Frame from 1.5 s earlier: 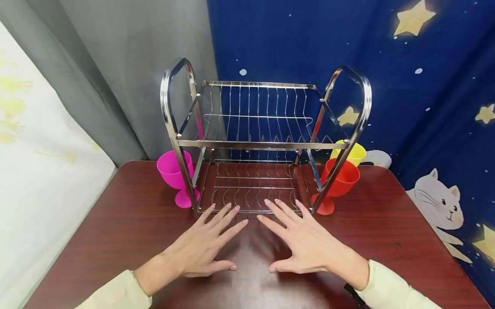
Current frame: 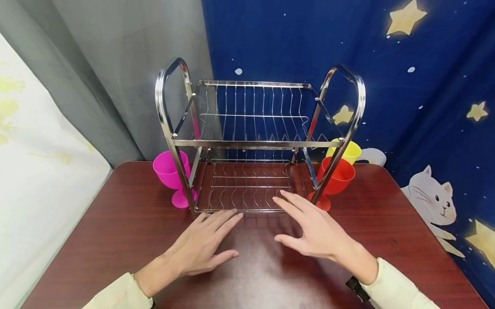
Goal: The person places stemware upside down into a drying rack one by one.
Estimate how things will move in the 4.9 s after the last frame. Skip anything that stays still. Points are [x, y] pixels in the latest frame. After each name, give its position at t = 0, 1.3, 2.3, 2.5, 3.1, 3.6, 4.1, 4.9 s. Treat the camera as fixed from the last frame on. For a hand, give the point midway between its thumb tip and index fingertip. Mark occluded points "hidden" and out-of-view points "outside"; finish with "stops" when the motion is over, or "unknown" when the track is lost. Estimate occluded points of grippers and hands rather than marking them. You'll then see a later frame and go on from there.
left hand: [235, 234] [228, 214] stops
right hand: [270, 219] [308, 194] [331, 180] [333, 178] [341, 169] [340, 169] stops

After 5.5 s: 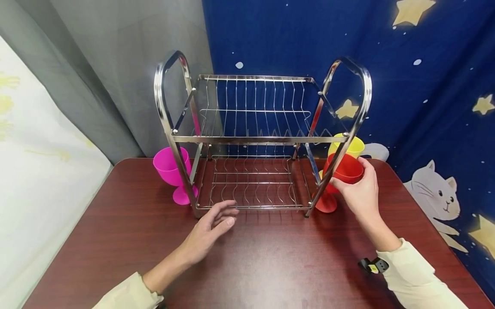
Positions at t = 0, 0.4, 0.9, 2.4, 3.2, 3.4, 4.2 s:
red plastic goblet: [342, 176] [346, 180] [347, 178] [354, 190] [330, 195] [326, 195] [311, 200]
right hand: [343, 167] [352, 168] [352, 168] [361, 179] [333, 190] [327, 192] [302, 198]

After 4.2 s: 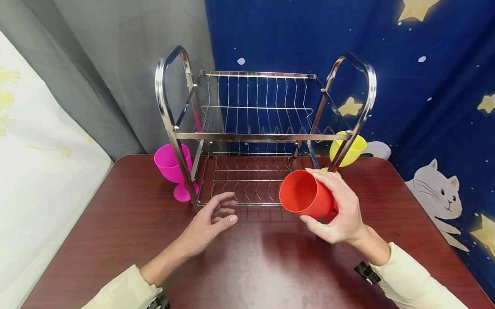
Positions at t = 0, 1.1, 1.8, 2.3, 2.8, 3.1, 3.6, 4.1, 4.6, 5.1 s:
red plastic goblet: [312, 198] [293, 204] [285, 208] [279, 211] [274, 213] [271, 214] [269, 216] [267, 217] [267, 216] [267, 222]
left hand: [230, 206] [235, 207] [240, 206] [244, 204] [247, 204] [248, 205] [249, 206] [248, 207] [246, 205] [243, 205]
right hand: [304, 196] [278, 202] [268, 206] [262, 209] [257, 210] [253, 212] [252, 215] [249, 216] [250, 214] [253, 214]

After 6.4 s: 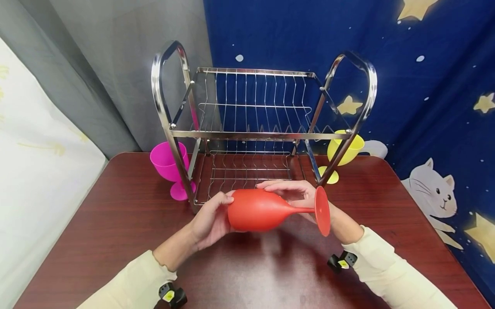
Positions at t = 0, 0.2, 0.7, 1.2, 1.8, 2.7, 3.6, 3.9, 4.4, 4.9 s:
red plastic goblet: [270, 210] [268, 205] [269, 200] [276, 189] [287, 176] [292, 172] [292, 170] [291, 169] stops
left hand: [237, 196] [235, 194] [235, 191] [230, 186] [232, 189] [199, 172] [180, 169] [177, 166] [175, 161] [173, 159]
right hand: [269, 200] [266, 201] [262, 199] [269, 189] [278, 177] [282, 176] [284, 172] [283, 171] [277, 172] [280, 168]

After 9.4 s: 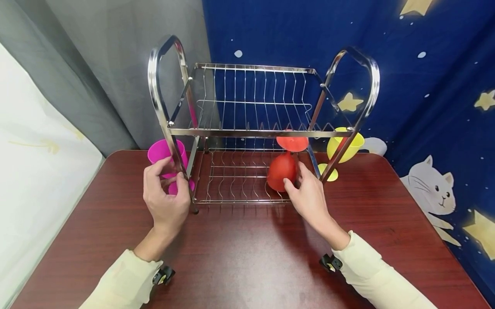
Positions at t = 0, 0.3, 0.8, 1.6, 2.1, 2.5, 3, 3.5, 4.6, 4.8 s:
left hand: [169, 165] [176, 173] [214, 189] [224, 198] [226, 199] [227, 198] [228, 194] [233, 193] unknown
right hand: [287, 170] [291, 170] [295, 174] [325, 167] [338, 164] [345, 157] [344, 152] [342, 148] stops

